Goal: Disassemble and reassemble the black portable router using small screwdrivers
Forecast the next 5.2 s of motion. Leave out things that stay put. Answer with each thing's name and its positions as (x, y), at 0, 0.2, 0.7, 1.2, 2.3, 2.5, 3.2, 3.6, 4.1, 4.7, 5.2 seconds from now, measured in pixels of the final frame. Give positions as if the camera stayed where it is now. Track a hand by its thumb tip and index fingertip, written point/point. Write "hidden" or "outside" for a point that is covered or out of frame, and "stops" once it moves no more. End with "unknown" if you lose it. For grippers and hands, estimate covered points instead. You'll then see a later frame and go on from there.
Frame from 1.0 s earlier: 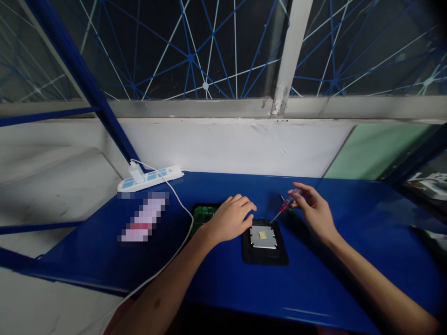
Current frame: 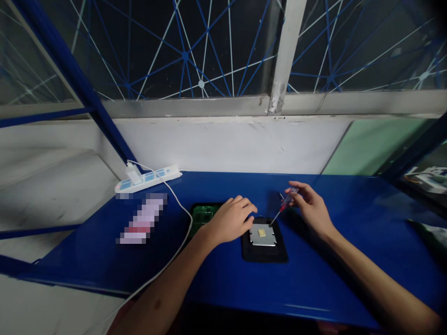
small screwdriver with clear purple and red handle: (284, 205) (285, 204) (286, 205) (286, 204) (286, 204) (286, 204) (282, 206) (280, 208) (274, 207) (278, 209) (278, 209)
left hand: (252, 216)/(257, 214) (254, 219)/(258, 217) (263, 228)/(265, 226) (267, 235)/(273, 227) (268, 235)/(272, 231) (268, 235)/(271, 230) (267, 236)/(268, 226) (269, 245)/(263, 229) (268, 272)/(261, 229) stops
right hand: (290, 190)/(289, 184) (291, 190)/(290, 184) (290, 191)/(289, 184) (291, 190)/(289, 184) (292, 189)/(290, 183) (292, 190)/(290, 183) (288, 201)/(286, 185) (282, 211)/(280, 187) (277, 209)/(272, 190) (282, 207)/(280, 192) (282, 208)/(280, 191)

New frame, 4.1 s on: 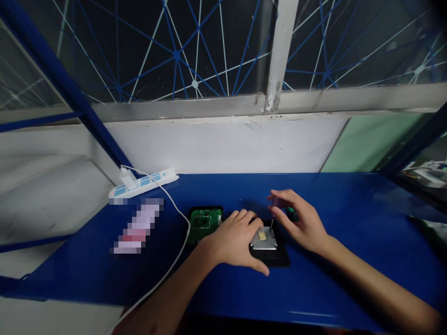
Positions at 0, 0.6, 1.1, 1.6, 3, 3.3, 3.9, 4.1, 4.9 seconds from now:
right hand: (277, 212)/(271, 192) (283, 209)/(280, 194) (283, 211)/(280, 193) (279, 211)/(279, 195) (285, 209)/(277, 191) (281, 208)/(278, 191) (286, 208)/(281, 185) (279, 210)/(275, 193) (286, 208)/(279, 187)

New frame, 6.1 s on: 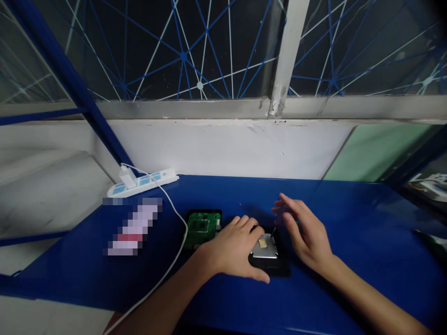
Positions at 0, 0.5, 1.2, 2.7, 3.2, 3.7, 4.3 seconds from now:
small screwdriver with clear purple and red handle: (278, 218) (278, 219) (270, 216) (285, 220) (285, 221) (286, 223) (285, 224)
left hand: (269, 287)/(265, 240) (269, 288)/(263, 241) (238, 207)/(244, 209) (259, 235)/(265, 237) (263, 246)/(266, 253) (265, 252)/(272, 258) (268, 256)/(278, 257)
right hand: (285, 218)/(280, 196) (280, 215)/(278, 201) (277, 222)/(280, 212) (293, 204)/(286, 193) (293, 204)/(285, 194) stops

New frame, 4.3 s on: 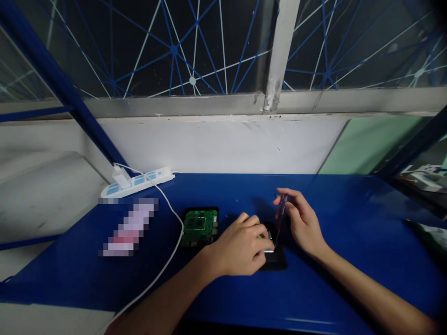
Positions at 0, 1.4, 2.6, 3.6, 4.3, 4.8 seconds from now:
left hand: (265, 250)/(274, 251) (264, 249)/(270, 254) (273, 276)/(269, 228) (272, 284)/(271, 230) (273, 284)/(270, 226) (273, 284)/(268, 226)
right hand: (287, 201)/(278, 191) (288, 204)/(279, 193) (283, 222)/(277, 204) (277, 224)/(274, 208) (282, 221)/(274, 199) (283, 221)/(273, 203)

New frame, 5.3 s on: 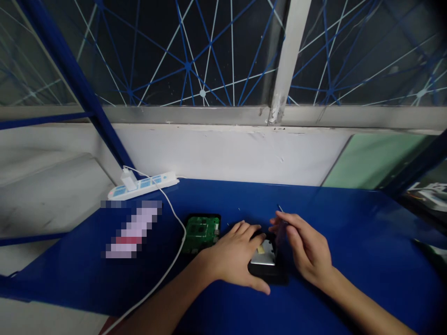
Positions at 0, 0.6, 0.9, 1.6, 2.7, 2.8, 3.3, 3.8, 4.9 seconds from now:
right hand: (288, 231)/(277, 216) (284, 233)/(277, 213) (289, 235)/(277, 218) (284, 233)/(279, 212) (291, 233)/(278, 216) (285, 233)/(277, 216) (283, 234)/(279, 217) (289, 233)/(282, 209) (279, 240)/(270, 218)

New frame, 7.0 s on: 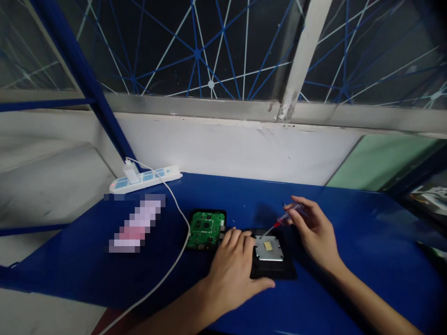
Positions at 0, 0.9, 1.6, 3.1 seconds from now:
left hand: (275, 289)/(256, 245) (270, 282)/(258, 248) stops
right hand: (291, 211)/(291, 199) (285, 216)/(284, 202) stops

